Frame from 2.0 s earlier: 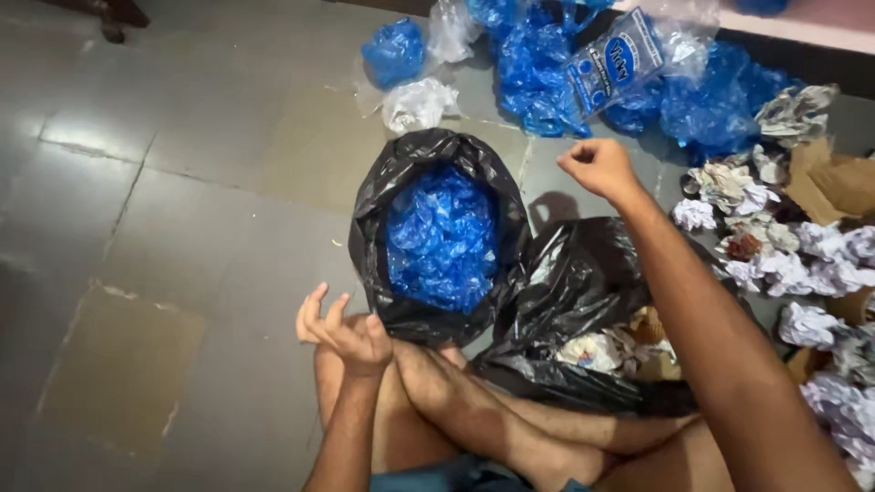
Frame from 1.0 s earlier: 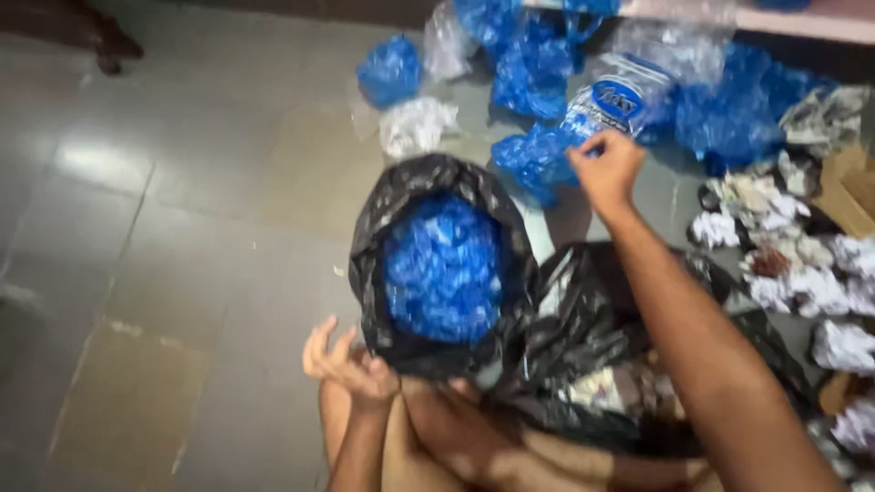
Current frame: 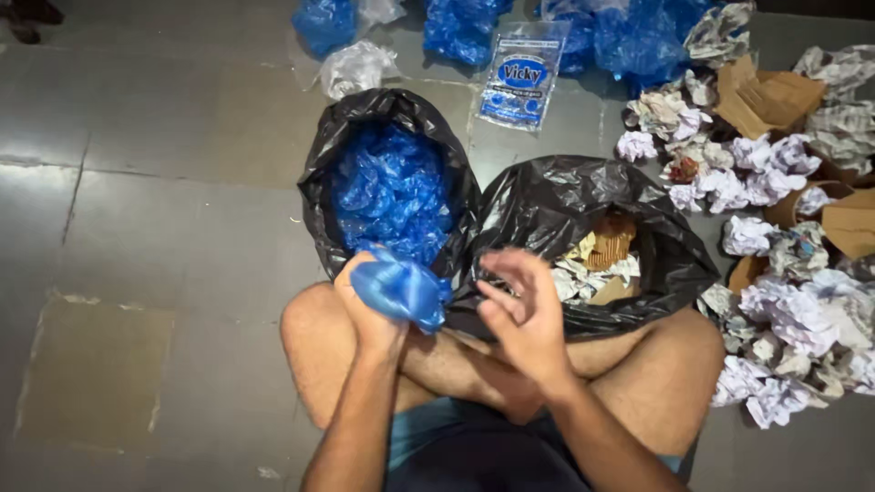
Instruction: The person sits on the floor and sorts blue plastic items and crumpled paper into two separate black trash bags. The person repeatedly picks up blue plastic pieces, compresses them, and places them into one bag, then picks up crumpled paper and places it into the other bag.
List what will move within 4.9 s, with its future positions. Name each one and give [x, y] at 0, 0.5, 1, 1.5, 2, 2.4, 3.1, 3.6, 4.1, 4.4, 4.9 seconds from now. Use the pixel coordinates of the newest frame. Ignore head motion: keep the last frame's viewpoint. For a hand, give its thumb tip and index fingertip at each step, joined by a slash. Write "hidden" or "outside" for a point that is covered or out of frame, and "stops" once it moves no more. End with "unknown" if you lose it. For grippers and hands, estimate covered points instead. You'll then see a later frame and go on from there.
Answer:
blue plastic bag: [401, 290] [506, 313] [456, 299] [468, 270] [439, 225] [377, 199] hidden hidden hidden hidden hidden
clear Vicky plastic pouch: [521, 75] [521, 75] [521, 75] [521, 75] [521, 75] [521, 75] [521, 75] [523, 79] [524, 80] [515, 88] [451, 224]
left hand: [396, 264]/[384, 253] [525, 346]/[503, 267] [431, 281]/[454, 279] [504, 322]/[483, 263] [349, 229]/[274, 217] [322, 238]/[313, 239] [312, 248]/[300, 243] [289, 259]/[278, 240] [307, 258]/[285, 239] [324, 253]/[273, 243] [445, 235]/[377, 186]
right hand: [488, 299]/[497, 265] [507, 283]/[496, 271] [446, 321]/[448, 311] [496, 285]/[472, 271] [419, 204]/[426, 228] [336, 221]/[339, 179] [336, 226]/[337, 199] [511, 97]/[525, 89] [538, 84]/[558, 69] [546, 101]/[541, 94] [482, 226]/[465, 219]

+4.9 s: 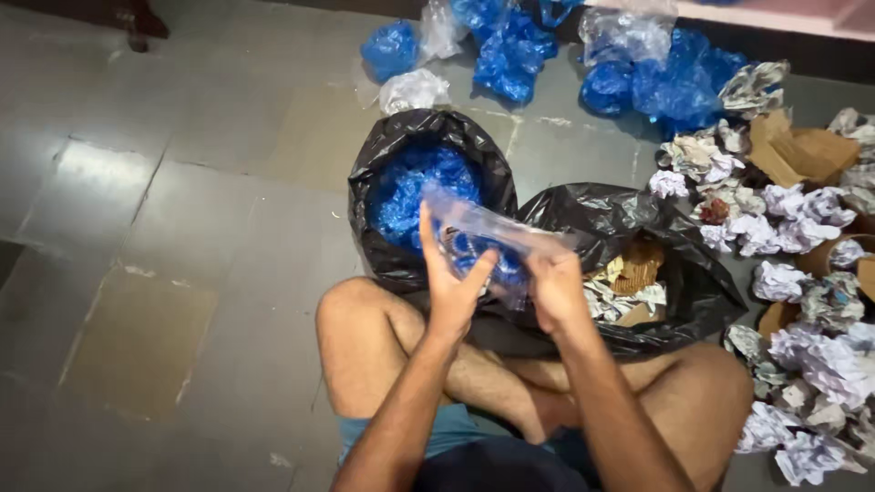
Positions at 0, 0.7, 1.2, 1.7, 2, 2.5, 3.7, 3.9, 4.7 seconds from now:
clear Vicky plastic pouch: [492, 246] [489, 288] [491, 296] [414, 195] [402, 216] [404, 218] [428, 218] [434, 224] [428, 217]
black trash bag with blue plastic: [431, 198] [431, 198] [431, 198] [413, 209] [407, 205] [413, 211] [429, 207] [428, 217] [420, 212]
left hand: [489, 254]/[427, 206] [489, 293]/[494, 263] [437, 284]/[411, 247] [375, 265]/[352, 260] [348, 272]/[349, 275] [351, 278]/[352, 279] [393, 274]/[397, 270] [414, 282]/[411, 279] [282, 212]/[305, 229]
right hand: [521, 249]/[506, 242] [504, 260]/[487, 240] [489, 255]/[486, 282] [400, 209]/[400, 185] [378, 267]/[381, 223] [372, 258]/[378, 220] [406, 252]/[416, 227] [423, 269]/[425, 256] [472, 203]/[476, 218]

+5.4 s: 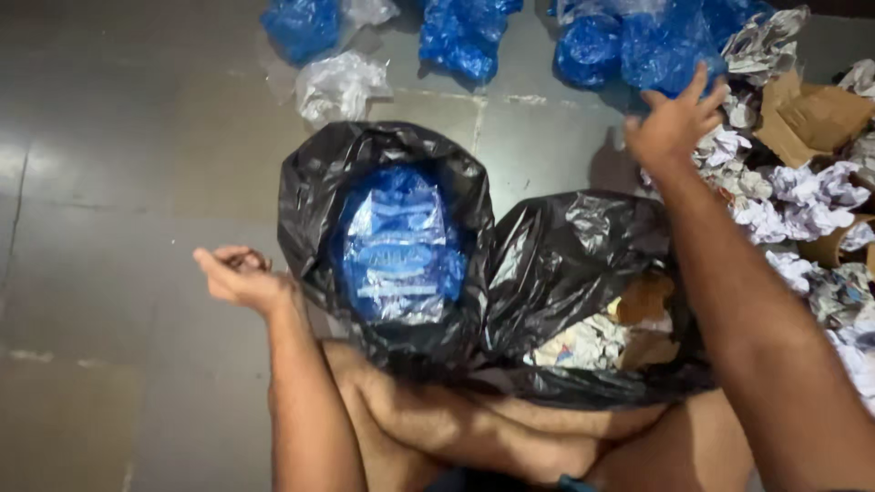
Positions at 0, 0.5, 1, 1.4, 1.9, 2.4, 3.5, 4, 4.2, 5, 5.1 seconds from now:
blue plastic bag: [670, 48] [614, 68] [543, 144] [448, 340] [524, 380] [529, 409] [542, 439] [473, 439] [456, 399] [402, 267] [389, 228]
left hand: [193, 256]/[238, 260] [200, 262]/[241, 265] [191, 344]/[221, 341] [430, 383]/[424, 347] [535, 474]/[534, 461] [466, 446]/[475, 395] [513, 439]/[508, 385] [451, 390]/[474, 433] [507, 450]/[503, 426] [294, 226]/[316, 224] [302, 228]/[321, 222]
right hand: [627, 125]/[642, 104] [549, 126]/[566, 78] [538, 287]/[546, 255] [455, 481]/[450, 468] [532, 422]/[498, 383] [568, 402]/[561, 383] [571, 406]/[554, 455] outside/[467, 454] [527, 418]/[493, 376] [394, 284]/[395, 256] [374, 257]/[365, 222]

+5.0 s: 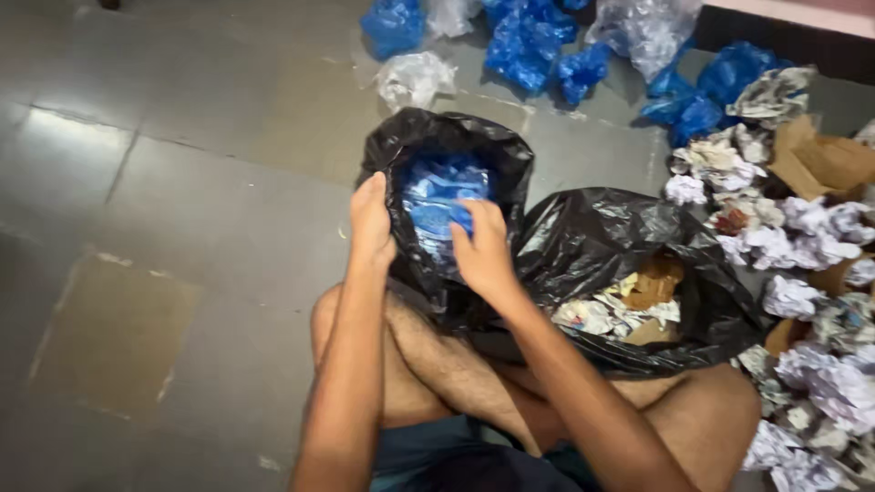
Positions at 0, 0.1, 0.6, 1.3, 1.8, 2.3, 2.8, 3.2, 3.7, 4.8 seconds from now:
blue plastic bag: [462, 219] [454, 188] [430, 214] [418, 196] stops
blue plastic bag: [582, 72] [582, 72] [582, 72] [582, 72] [576, 59] [555, 136] [562, 193] [460, 239] [476, 253] [479, 289]
black trash bag with blue plastic: [448, 212] [457, 211] [442, 223] [425, 211] [427, 199] stops
left hand: [379, 172]/[396, 175] [385, 174]/[402, 172] [340, 172]/[363, 164] [288, 193]/[324, 178] [265, 208]/[302, 200] [278, 217]/[312, 212] [420, 227]/[390, 210] [451, 242]/[448, 228] [415, 222]/[435, 208] [465, 248]/[485, 247]
right hand: [455, 228]/[461, 204] [439, 208]/[438, 176] [410, 248]/[412, 224] [576, 139]/[578, 142] [564, 107]/[572, 103] [560, 144]/[567, 131] [571, 219]/[573, 204] [483, 281]/[485, 270] [559, 248]/[547, 248] [486, 331]/[499, 293]

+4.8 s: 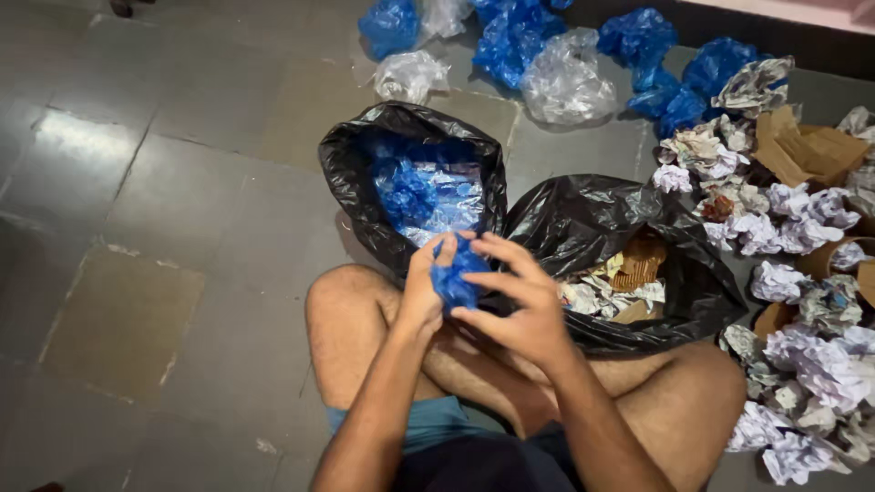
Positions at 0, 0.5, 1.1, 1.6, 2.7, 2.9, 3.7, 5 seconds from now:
blue plastic bag: [458, 275] [501, 263] [441, 168] [417, 178] [425, 182] [425, 182] hidden hidden
clear crumpled plastic bag: [567, 81] [567, 81] [567, 81] [567, 81] [552, 105] [541, 115] [464, 277] [515, 296]
left hand: [448, 239]/[468, 239] [468, 273]/[476, 241] [412, 230]/[407, 217] [440, 276]/[413, 261] [348, 235]/[319, 211] [345, 233]/[322, 212] [468, 297]/[472, 269] [488, 278]/[515, 276]
right hand: [464, 313]/[474, 276] [490, 260]/[477, 250] [418, 181]/[425, 155] [403, 220]/[404, 187] [541, 143]/[550, 125] [546, 154]/[549, 154] [479, 338]/[469, 325] [505, 323]/[496, 318]

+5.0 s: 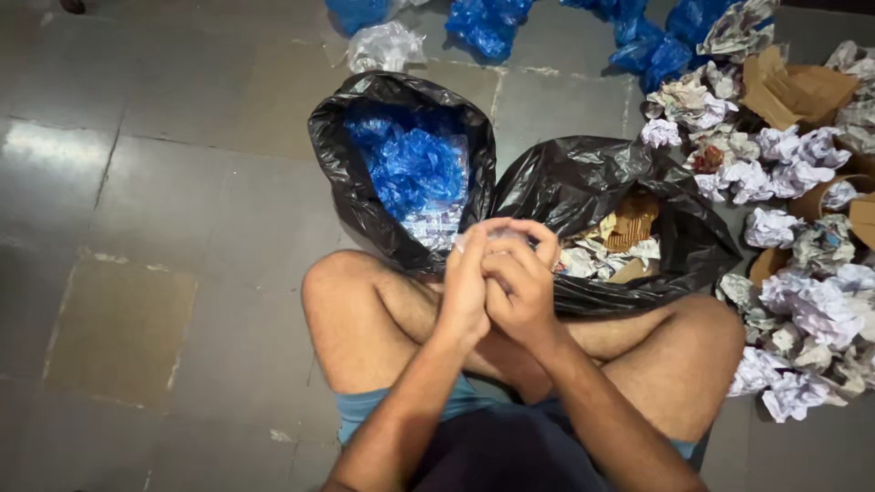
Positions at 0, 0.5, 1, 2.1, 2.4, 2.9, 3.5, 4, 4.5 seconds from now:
clear crumpled plastic bag: [503, 243] [546, 251] [502, 285] [451, 217] [414, 168] [461, 220] [421, 222] [421, 213] [435, 192]
left hand: [477, 230]/[503, 227] [537, 264]/[528, 226] [482, 239]/[521, 239] [427, 194]/[447, 203] [435, 166]/[393, 145] [458, 206]/[435, 170] [447, 271]/[421, 241] [423, 264]/[422, 243] [462, 302]/[459, 295]
right hand: [496, 271]/[487, 266] [543, 233]/[522, 215] [505, 262]/[505, 281] [450, 242]/[462, 211] [509, 235]/[513, 233] [556, 231]/[559, 230] [440, 215]/[436, 209] [423, 212]/[435, 206] [418, 209]/[413, 183]

